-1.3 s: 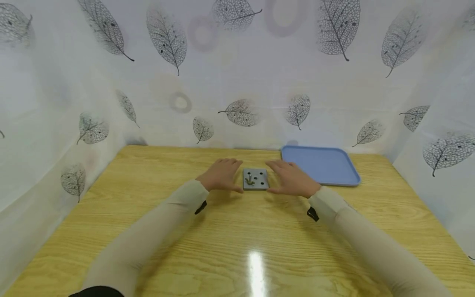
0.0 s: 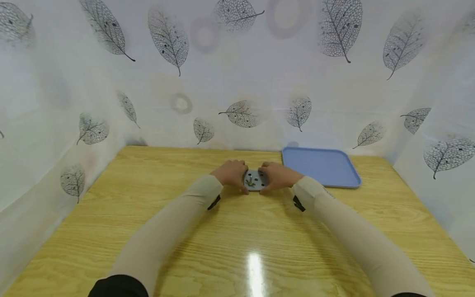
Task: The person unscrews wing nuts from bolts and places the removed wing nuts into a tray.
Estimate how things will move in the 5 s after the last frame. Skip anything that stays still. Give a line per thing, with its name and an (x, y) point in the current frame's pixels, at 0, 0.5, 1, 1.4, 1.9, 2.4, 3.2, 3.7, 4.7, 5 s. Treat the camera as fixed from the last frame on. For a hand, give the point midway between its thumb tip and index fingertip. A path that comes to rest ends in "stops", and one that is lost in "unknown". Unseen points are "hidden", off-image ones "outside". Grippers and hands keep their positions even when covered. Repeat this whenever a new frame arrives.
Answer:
gray metal plate with bolt: (256, 180) (256, 181) (260, 182) (262, 186) (264, 181) (268, 181) (265, 179) (267, 186) (269, 191) (269, 191)
brass wing nut: (251, 182) (251, 183) (254, 186) (257, 190) (263, 184) (267, 182) (273, 189) (274, 196) (278, 201) (277, 200)
left hand: (246, 186) (247, 185) (250, 185) (250, 189) (256, 181) (261, 181) (268, 183) (267, 190) (271, 194) (271, 193)
right hand: (258, 183) (259, 182) (264, 185) (264, 188) (266, 183) (269, 185) (263, 189) (263, 195) stops

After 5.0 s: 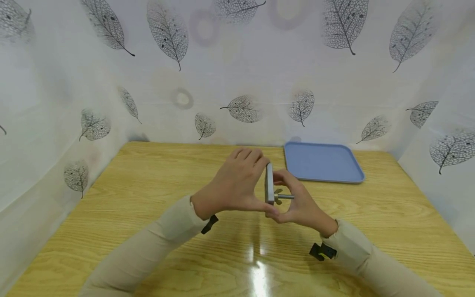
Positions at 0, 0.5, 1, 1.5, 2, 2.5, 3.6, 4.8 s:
gray metal plate with bolt: (269, 188) (268, 189) (265, 191) (265, 192) (266, 192) (265, 191) (265, 194) (263, 195)
brass wing nut: (278, 196) (277, 198) (275, 201) (275, 201) (275, 202) (274, 199) (274, 205) (273, 205)
right hand: (264, 194) (264, 195) (278, 196) (275, 200) (275, 201) (278, 209) (273, 205) (275, 210)

